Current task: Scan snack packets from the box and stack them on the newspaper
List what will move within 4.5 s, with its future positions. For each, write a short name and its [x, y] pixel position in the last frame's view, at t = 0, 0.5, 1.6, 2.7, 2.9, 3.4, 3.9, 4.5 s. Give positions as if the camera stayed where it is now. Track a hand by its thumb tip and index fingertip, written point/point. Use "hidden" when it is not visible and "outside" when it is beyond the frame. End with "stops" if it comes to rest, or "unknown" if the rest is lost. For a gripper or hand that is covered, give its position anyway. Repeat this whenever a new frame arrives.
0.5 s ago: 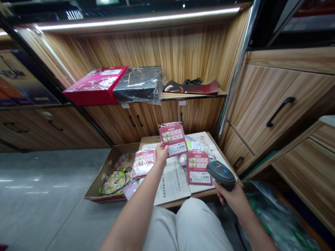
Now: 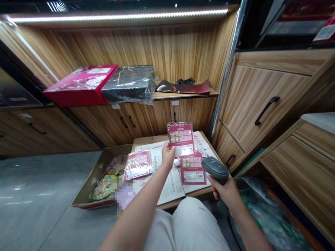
black handheld barcode scanner: [216, 172] [224, 173] [226, 174] [224, 175] [224, 175] [222, 178] [215, 178] [212, 175]
pink snack packet with barcode label: [181, 139] [186, 150] [187, 158] [185, 161] [186, 162] [184, 168] stops
pink snack packet with barcode label: [138, 165] [138, 165] [138, 165] [138, 165] [138, 165] [138, 165] [139, 166] [160, 143]
left hand: [175, 147]/[175, 143] [179, 154]/[178, 151] [180, 158]/[175, 155] [187, 179]/[187, 157] [186, 178]/[186, 156] [156, 163]/[148, 155] [140, 174]/[123, 171] [159, 156]/[156, 152]
right hand: [206, 175]/[212, 184] [213, 175]/[218, 183] [215, 176]/[220, 182] [214, 178]/[219, 184] [213, 179]/[218, 184] [210, 182]/[215, 187] [204, 182]/[211, 186] [201, 180]/[208, 186]

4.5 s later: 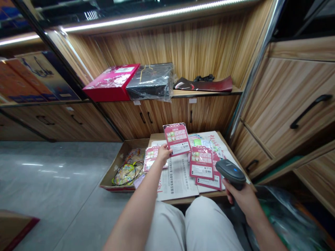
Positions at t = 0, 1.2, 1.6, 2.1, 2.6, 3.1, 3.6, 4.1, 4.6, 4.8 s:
black handheld barcode scanner: [232, 176] [239, 174] [243, 175] [242, 176] [242, 176] [239, 177] [232, 177] [232, 177] [232, 174] [234, 173]
pink snack packet with barcode label: [177, 139] [197, 146] [199, 147] [200, 150] [202, 152] [201, 162] stops
pink snack packet with barcode label: [152, 158] [152, 158] [152, 158] [152, 158] [152, 158] [152, 158] [156, 158] [154, 154] [190, 139] [195, 140]
left hand: [175, 150]/[172, 147] [190, 153]/[187, 151] [189, 154]/[185, 151] [195, 158]/[189, 152] [199, 163]/[194, 153] [180, 154]/[175, 149] [161, 165]/[147, 161] [151, 155]/[147, 154] [185, 147]/[181, 145] [190, 148]/[186, 146]
right hand: [220, 179]/[226, 187] [227, 174]/[232, 181] [230, 177]/[235, 183] [229, 177]/[234, 183] [229, 178]/[234, 184] [227, 180]/[232, 186] [219, 181]/[226, 186] [220, 180]/[225, 185] [220, 176]/[225, 183] [221, 176]/[227, 183]

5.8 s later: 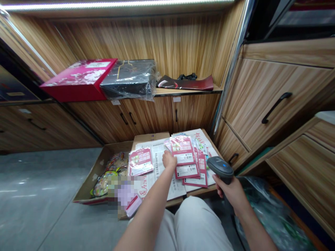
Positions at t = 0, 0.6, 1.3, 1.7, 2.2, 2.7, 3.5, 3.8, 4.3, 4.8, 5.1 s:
black handheld barcode scanner: [221, 172] [223, 172] [220, 173] [219, 175] [212, 176] [213, 175] [213, 175] [212, 175] [223, 170] [225, 164] [224, 164]
pink snack packet with barcode label: [183, 150] [184, 152] [183, 154] [183, 159] stops
pink snack packet with barcode label: [140, 161] [140, 161] [140, 161] [140, 161] [140, 163] [141, 163] [141, 160] [149, 152] [167, 134] [180, 133] [182, 134]
left hand: [174, 158]/[170, 154] [186, 167]/[184, 157] [184, 166]/[183, 158] [169, 157]/[164, 151] [148, 171]/[130, 166] [142, 171]/[128, 168] [145, 168]/[129, 166] unknown
right hand: [212, 174]/[215, 180] [213, 175]/[216, 180] [209, 176]/[214, 181] [206, 179]/[213, 183] [202, 179]/[207, 185] [201, 179]/[208, 184] [202, 179]/[208, 184] [202, 179]/[208, 184] [215, 172]/[216, 176] [216, 166]/[220, 171] [215, 166]/[219, 171]

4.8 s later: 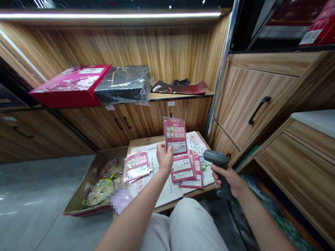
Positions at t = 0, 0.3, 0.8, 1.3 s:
pink snack packet with barcode label: [175, 136] [177, 137] [172, 140] [178, 151]
left hand: [170, 147]/[167, 146] [171, 148]/[168, 147] [167, 149]/[163, 148] [171, 158]/[168, 156]

